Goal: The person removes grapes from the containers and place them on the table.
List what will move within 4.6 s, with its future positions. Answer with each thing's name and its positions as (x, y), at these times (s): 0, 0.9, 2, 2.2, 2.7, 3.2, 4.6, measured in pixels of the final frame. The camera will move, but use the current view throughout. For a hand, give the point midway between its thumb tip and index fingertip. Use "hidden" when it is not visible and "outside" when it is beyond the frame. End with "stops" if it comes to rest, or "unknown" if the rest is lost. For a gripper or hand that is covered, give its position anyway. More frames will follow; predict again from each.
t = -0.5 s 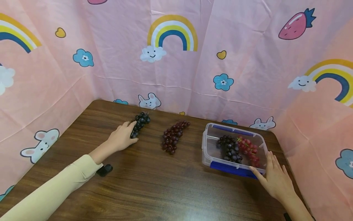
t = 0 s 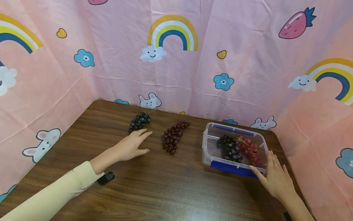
left hand: (146, 140) (185, 150) (218, 149) (219, 149) (227, 151) (231, 154) (223, 154)

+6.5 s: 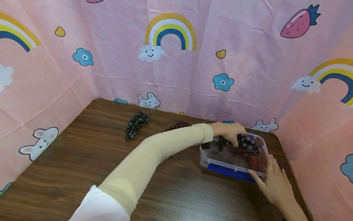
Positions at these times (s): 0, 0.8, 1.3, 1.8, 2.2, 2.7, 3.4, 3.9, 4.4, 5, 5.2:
large dark purple grape bunch: (239, 142) (238, 132) (236, 131) (231, 130) (225, 131) (216, 131) (199, 136) (185, 142) (174, 150) (169, 166) (168, 169)
left hand: (237, 140) (237, 130) (234, 130) (229, 128) (223, 128) (215, 129) (198, 134) (185, 141) (174, 149) (169, 163) (168, 166)

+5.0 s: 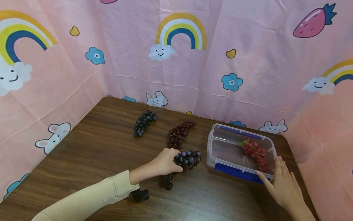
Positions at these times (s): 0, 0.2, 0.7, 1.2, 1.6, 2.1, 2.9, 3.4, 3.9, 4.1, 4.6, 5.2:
large dark purple grape bunch: (177, 164) (176, 166) (175, 169) (174, 168) (174, 171) (177, 173) stops
left hand: (176, 161) (175, 164) (174, 167) (174, 166) (174, 169) (172, 169) (173, 168) (183, 173) (198, 172) (205, 170) (225, 163) (243, 156)

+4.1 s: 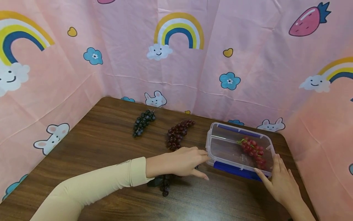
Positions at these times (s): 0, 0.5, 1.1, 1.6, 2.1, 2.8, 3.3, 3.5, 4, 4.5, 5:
bright red grape bunch: (254, 150) (254, 150) (254, 150) (254, 150) (254, 150) (257, 153) (257, 155) (257, 155) (258, 155) (259, 151) (259, 145)
left hand: (204, 169) (223, 161) (241, 154) (248, 152) (250, 153) (252, 154) (252, 156) (252, 156) (253, 156) (254, 152) (255, 147)

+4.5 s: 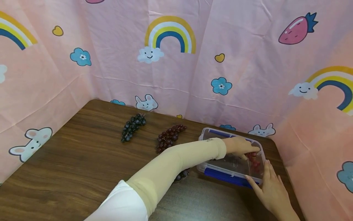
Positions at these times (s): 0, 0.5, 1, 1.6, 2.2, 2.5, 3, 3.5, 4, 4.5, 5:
bright red grape bunch: (250, 157) (251, 151) (251, 148) (247, 145) (237, 144) (227, 142) (212, 141) (196, 140) (177, 140) (161, 141) (145, 145)
left hand: (245, 158) (246, 153) (246, 149) (243, 146) (234, 143) (225, 142) (210, 140) (194, 138) (176, 138) (160, 138) (145, 142)

